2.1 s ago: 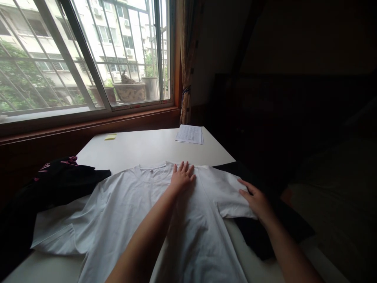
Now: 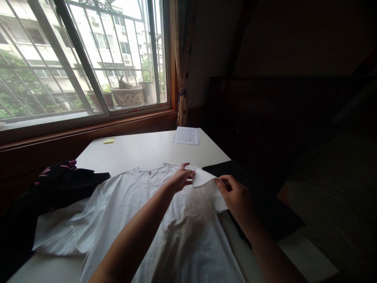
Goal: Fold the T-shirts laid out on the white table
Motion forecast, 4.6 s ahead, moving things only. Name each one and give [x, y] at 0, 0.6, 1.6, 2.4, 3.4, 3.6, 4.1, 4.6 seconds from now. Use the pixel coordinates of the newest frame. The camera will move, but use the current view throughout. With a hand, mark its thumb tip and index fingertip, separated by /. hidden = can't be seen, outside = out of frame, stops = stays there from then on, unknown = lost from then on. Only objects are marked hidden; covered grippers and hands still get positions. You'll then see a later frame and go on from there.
left hand: [196, 173]/[191, 164] [174, 174]/[179, 168] [172, 171]/[172, 166] [188, 177]/[188, 170] [196, 167]/[195, 162] [196, 167]/[195, 160] [190, 178]/[190, 165] [182, 174]/[182, 168]
right hand: [217, 181]/[219, 181] [194, 212]/[186, 200] [216, 216]/[212, 212] [217, 212]/[215, 215] [222, 216]/[218, 216] [221, 216]/[221, 222] [222, 216]/[219, 216] [222, 216]/[221, 219]

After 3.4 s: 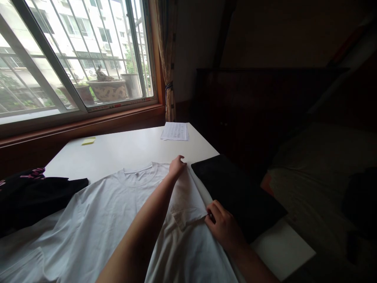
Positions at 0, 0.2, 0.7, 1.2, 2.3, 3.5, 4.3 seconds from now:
white T-shirt: [144, 234] [144, 236] [145, 238] [144, 241] [145, 242] [146, 238] [147, 238]
left hand: [185, 164]/[184, 158] [185, 164]/[184, 157] [179, 177]/[179, 162] [170, 173]/[170, 166] [168, 185]/[171, 171] [191, 179]/[190, 167] [177, 173]/[180, 164]
right hand: [212, 214]/[207, 215] [210, 214]/[210, 221] [211, 213]/[209, 214] [212, 214]/[210, 217] [201, 220]/[196, 221] [202, 228]/[196, 208] [202, 228]/[196, 208]

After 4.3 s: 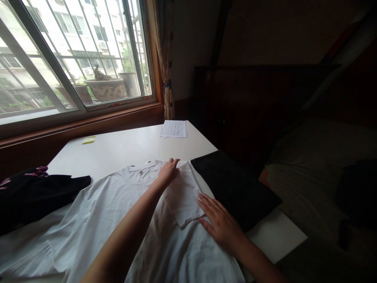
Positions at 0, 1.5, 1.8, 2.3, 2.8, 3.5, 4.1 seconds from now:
white T-shirt: [150, 230] [148, 230] [151, 231] [153, 231] [158, 230] [154, 226] [154, 223]
left hand: [177, 169]/[180, 160] [190, 179]/[190, 167] [186, 180]/[186, 168] [135, 206]/[139, 190] [125, 208]/[128, 192] [130, 189]/[131, 177] [134, 178]/[135, 168]
right hand: [202, 219]/[196, 200] [205, 226]/[196, 223] [205, 225]/[196, 222] [200, 192]/[197, 181] [185, 167]/[184, 161] [178, 156]/[177, 154] [163, 167]/[165, 158]

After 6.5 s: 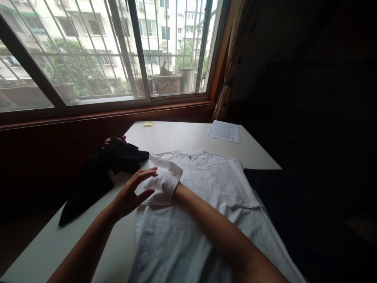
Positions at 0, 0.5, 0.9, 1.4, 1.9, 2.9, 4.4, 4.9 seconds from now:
left hand: [152, 190]/[155, 174] [140, 201]/[143, 182] [135, 199]/[138, 188] [133, 202]/[138, 192] [133, 203]/[138, 199] [129, 204]/[134, 204] stops

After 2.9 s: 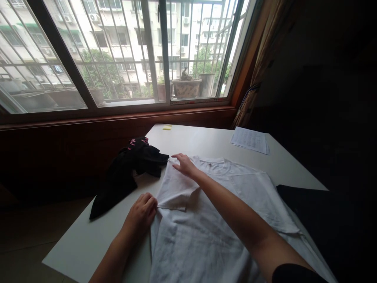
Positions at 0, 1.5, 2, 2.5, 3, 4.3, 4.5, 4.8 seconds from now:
white T-shirt: [215, 228] [217, 232] [216, 229] [215, 227] [214, 227] [210, 219] stops
left hand: [152, 208]/[156, 208] [152, 209]/[156, 210] [152, 210]/[156, 210] [153, 209]/[155, 210] [153, 206]/[157, 206] [183, 165]/[179, 157] [184, 163]/[180, 156] [185, 163]/[182, 156]
right hand: [174, 165]/[171, 158] [171, 186]/[166, 180] [163, 169]/[165, 160] [169, 161]/[169, 155] [207, 158]/[207, 152] [230, 167]/[233, 160] [229, 165]/[232, 158] [229, 164]/[232, 157]

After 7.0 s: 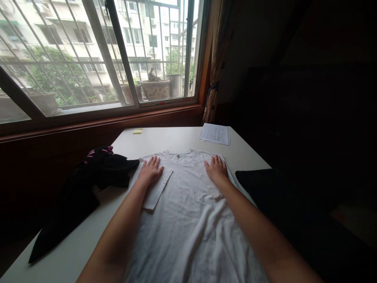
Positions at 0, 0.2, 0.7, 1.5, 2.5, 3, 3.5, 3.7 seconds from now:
white T-shirt: [185, 217] [185, 218] [184, 226] [181, 230] [186, 234] [188, 236] [199, 240] [203, 237]
right hand: [205, 161]/[213, 155] [205, 164]/[213, 157] [204, 168]/[211, 160] [197, 174]/[202, 164] [252, 249]/[251, 214] outside unknown

